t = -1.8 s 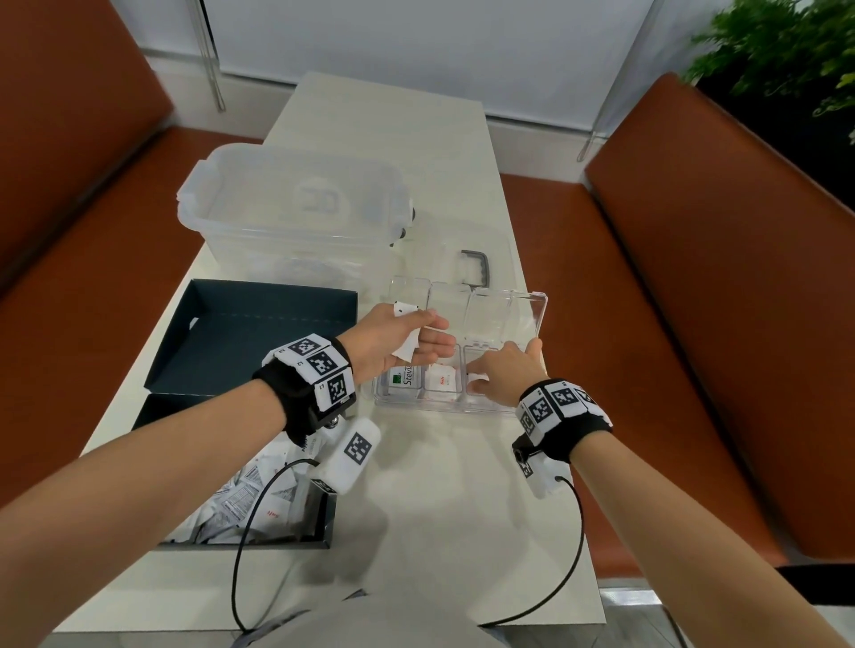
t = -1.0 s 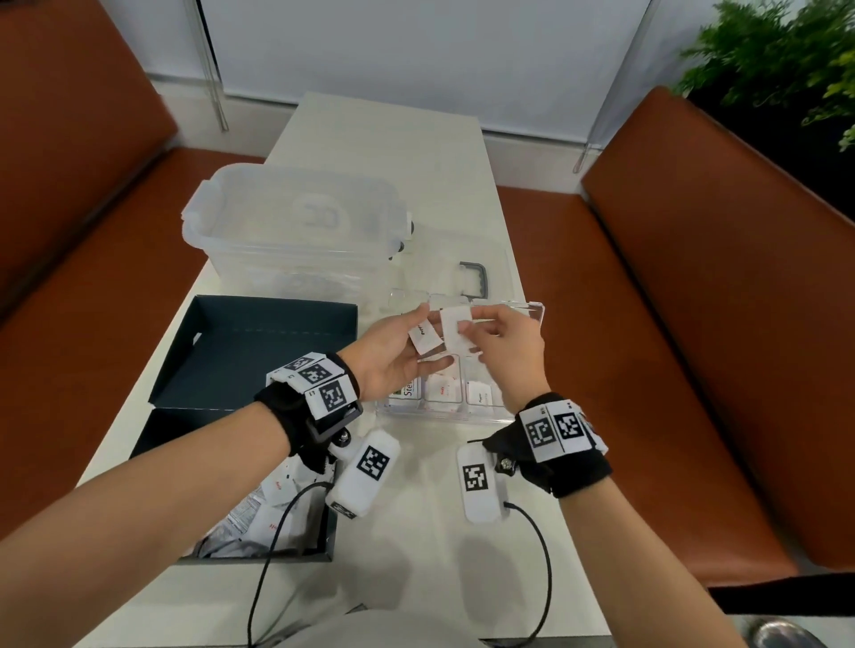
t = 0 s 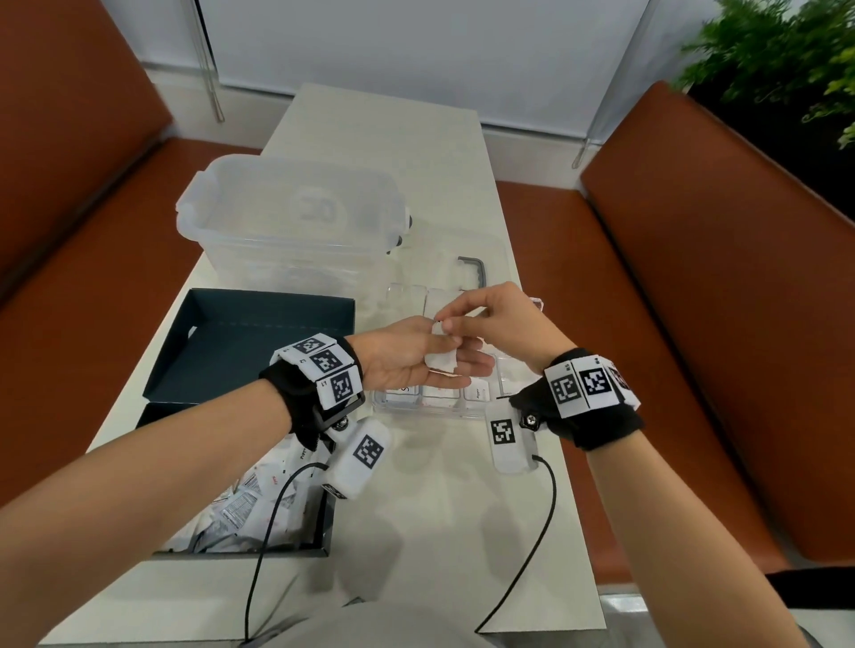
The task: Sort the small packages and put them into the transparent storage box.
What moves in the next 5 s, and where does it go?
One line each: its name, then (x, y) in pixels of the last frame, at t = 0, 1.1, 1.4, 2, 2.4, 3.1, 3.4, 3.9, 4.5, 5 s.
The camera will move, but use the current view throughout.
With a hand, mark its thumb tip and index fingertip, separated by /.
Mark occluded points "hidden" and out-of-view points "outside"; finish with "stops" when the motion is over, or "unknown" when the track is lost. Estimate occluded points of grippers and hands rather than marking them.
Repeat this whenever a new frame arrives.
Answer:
pair of small white packets: (441, 351) (474, 330) (492, 336) (473, 383) (475, 382) (480, 390) stops
left hand: (464, 338)/(480, 351) (474, 351)/(470, 350) (468, 352)/(467, 347) (453, 350)/(458, 342) (443, 357)/(448, 350) (259, 443)/(263, 447) (231, 514)/(245, 452) (269, 529)/(276, 471) (251, 524)/(263, 468) (223, 462)/(223, 442)
right hand: (444, 323)/(438, 322) (484, 320)/(479, 312) (495, 324)/(495, 319) (468, 381)/(460, 372) (460, 388)/(460, 376) (295, 450)/(290, 442) (309, 514)/(278, 469) (291, 492)/(278, 466) (277, 491)/(278, 475) (287, 483)/(272, 452)

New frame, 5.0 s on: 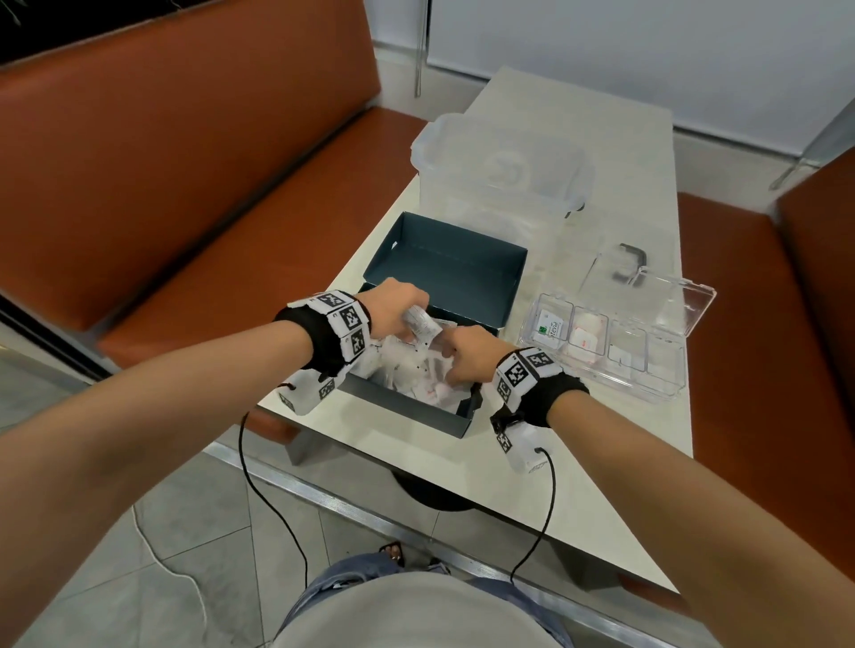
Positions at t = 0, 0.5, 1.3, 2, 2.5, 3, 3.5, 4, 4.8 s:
Stevia packet with green logo: (422, 322) (429, 255) (499, 253) (598, 245) (595, 240) (613, 239) (597, 251) (589, 272) (550, 323)
small white packet: hidden (447, 305) (506, 281) hidden hidden hidden hidden hidden hidden
small white packet: hidden hidden hidden (546, 226) (550, 228) (553, 236) (558, 237) (563, 249) (535, 246)
left hand: (411, 335)/(415, 321) (438, 278)/(436, 250) (505, 220)/(535, 238) (580, 256)/(585, 228) (584, 252)/(584, 227) (588, 250)/(584, 242) (590, 253)/(586, 252) (589, 267)/(587, 264) (560, 258)/(554, 261)
right hand: (446, 371)/(436, 347) (448, 297)/(434, 285) (496, 248)/(498, 245) (609, 237)/(607, 241) (606, 249)/(619, 251) (623, 245)/(629, 245) (616, 250)/(621, 235) (602, 256)/(600, 242) (568, 306)/(553, 299)

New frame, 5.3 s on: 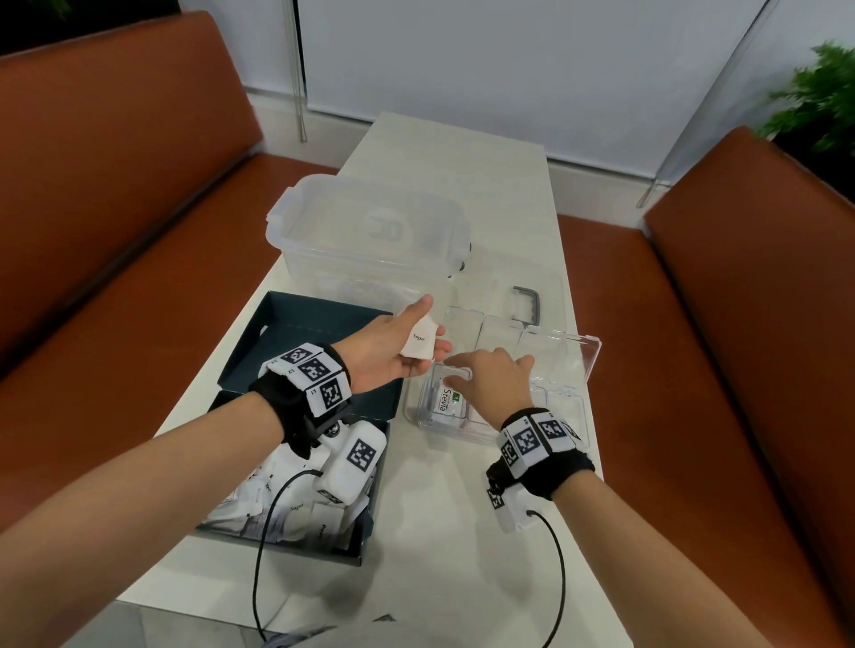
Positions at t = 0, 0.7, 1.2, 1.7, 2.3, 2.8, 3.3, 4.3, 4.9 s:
small white packet: hidden (512, 346) (571, 409) (566, 422) (568, 424) (570, 426) (570, 426) hidden hidden
small white packet: (419, 338) (461, 339) (487, 353) (483, 355) (477, 352) (492, 367) (540, 364) (564, 425) (560, 423)
left hand: (432, 295)/(444, 333) (481, 347)/(492, 348) (508, 347)/(512, 361) (503, 350)/(508, 365) (497, 346)/(505, 361) (504, 314)/(519, 358) (536, 340)/(537, 369) (508, 373)/(516, 380) (507, 376)/(516, 382)
right hand: (445, 370)/(444, 358) (525, 338)/(527, 328) (580, 397)/(562, 398) (559, 434)/(548, 418) (564, 437)/(559, 426) (539, 356)/(538, 361) (548, 364)/(552, 359) (570, 430)/(556, 416) (563, 435)/(558, 426)

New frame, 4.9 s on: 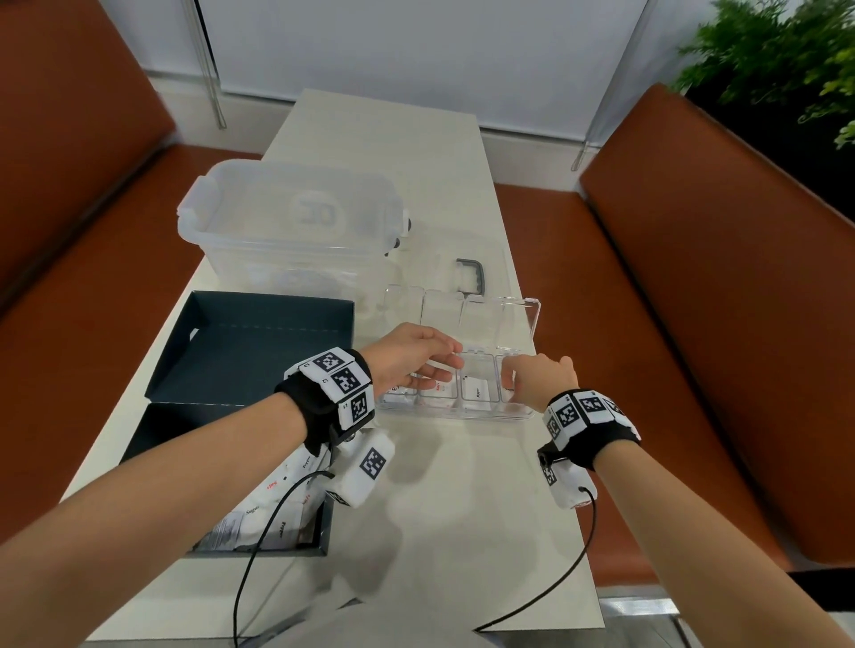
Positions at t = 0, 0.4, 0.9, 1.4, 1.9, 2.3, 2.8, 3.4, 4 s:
bunch of small white packets: hidden hidden hidden hidden hidden (257, 473) (222, 431) (193, 419) (235, 405)
left hand: (451, 346)/(461, 351) (412, 345)/(424, 348) (259, 448)/(257, 458) (275, 525)/(262, 460) (271, 527)/(269, 485) (245, 499)/(265, 459) (230, 433)/(224, 408) (203, 420)/(203, 397) (259, 394)/(241, 373)
right hand: (515, 396)/(509, 389) (487, 359)/(487, 353) (287, 460)/(280, 449) (286, 503)/(281, 461) (295, 495)/(289, 476) (285, 478)/(284, 461) (286, 472)/(279, 469) (274, 428)/(264, 418) (241, 384)/(243, 369)

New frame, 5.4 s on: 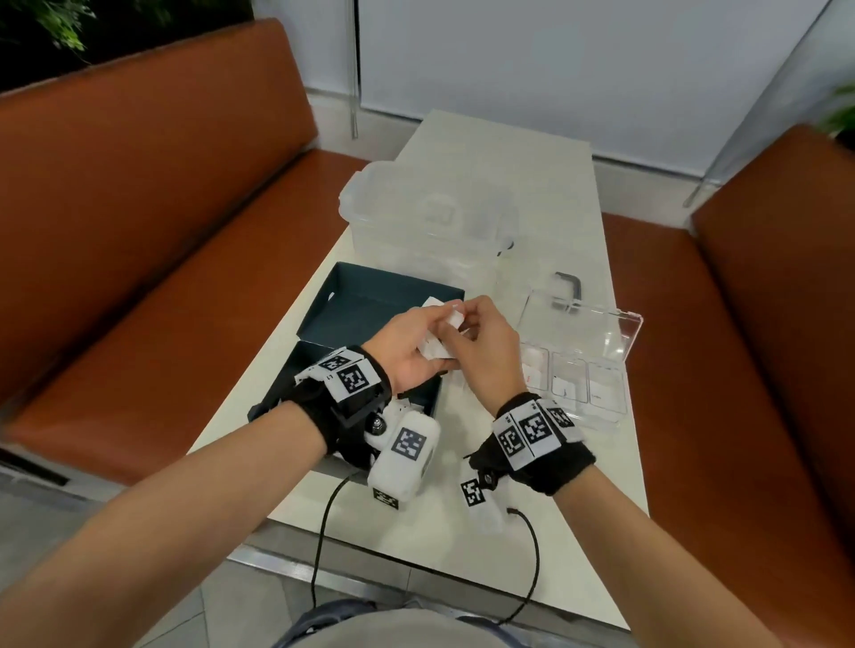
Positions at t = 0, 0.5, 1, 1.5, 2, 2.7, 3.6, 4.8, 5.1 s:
bunch of small white packets: (440, 329) (472, 314) (483, 299) (509, 322) (507, 322) (506, 324) (503, 326) (497, 325) (476, 333)
small white packet with dark print: hidden hidden (540, 293) (582, 347) (566, 379) stops
left hand: (455, 311)/(473, 306) (493, 301)/(500, 287) (522, 282)/(519, 293) (541, 312)/(538, 324) (540, 312)/(538, 323) (535, 310)/(537, 323) (532, 312)/(534, 325) (505, 315)/(519, 303) (489, 313)/(502, 312)
right hand: (437, 318)/(452, 314) (504, 295)/(501, 299) (551, 291)/(545, 288) (596, 338)/(591, 334) (579, 368)/(564, 368) (554, 371)/(554, 379) (563, 369)/(552, 372) (517, 358)/(529, 336) (472, 417)/(455, 398)

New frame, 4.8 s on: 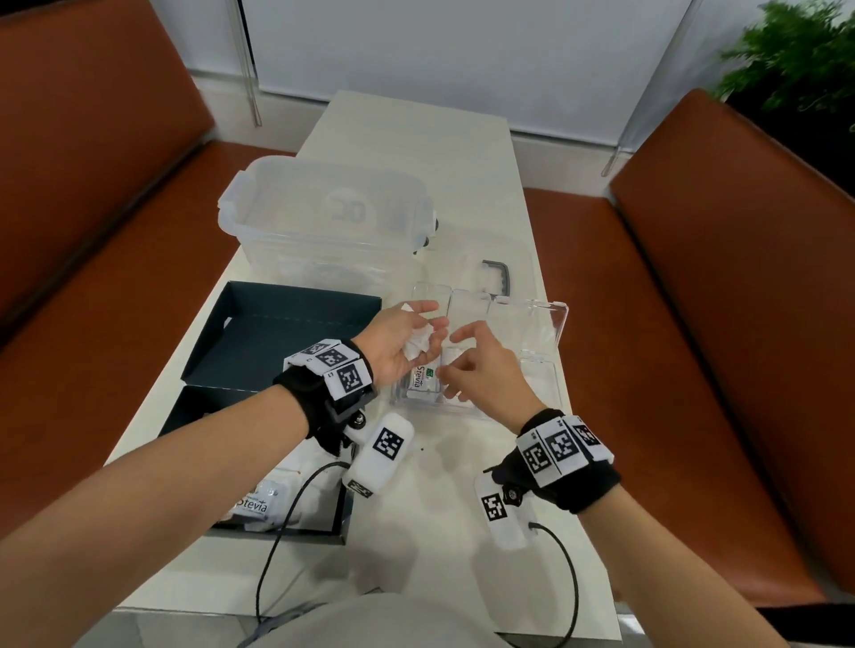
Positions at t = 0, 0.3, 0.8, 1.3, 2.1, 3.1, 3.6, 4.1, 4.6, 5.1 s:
bunch of small white packets: (417, 337) (394, 349) (397, 363) (408, 365) (411, 356) (406, 352) (402, 356) (396, 359) (392, 359) (385, 360)
small white packet: hidden (402, 433) (410, 456) (505, 371) (495, 384) (496, 393) (496, 393) hidden hidden hidden
small white packet with red print: hidden hidden hidden hidden hidden (471, 335) (462, 358) (459, 378) stops
left hand: (423, 325)/(438, 309) (405, 325)/(419, 323) (409, 338)/(423, 335) (420, 340)/(435, 336) (425, 325)/(438, 333) (422, 354)/(431, 336) (414, 359)/(424, 340) (409, 360)/(418, 343) (403, 359)/(414, 343) (396, 362)/(405, 344)
right hand: (441, 372)/(451, 346) (402, 440)/(383, 421) (419, 462)/(414, 453) (518, 350)/(506, 353) (486, 377)/(477, 367) (485, 320)/(478, 317) (480, 337)/(467, 337) (475, 348)/(474, 351) (474, 353)/(471, 355) (479, 357)/(467, 357)

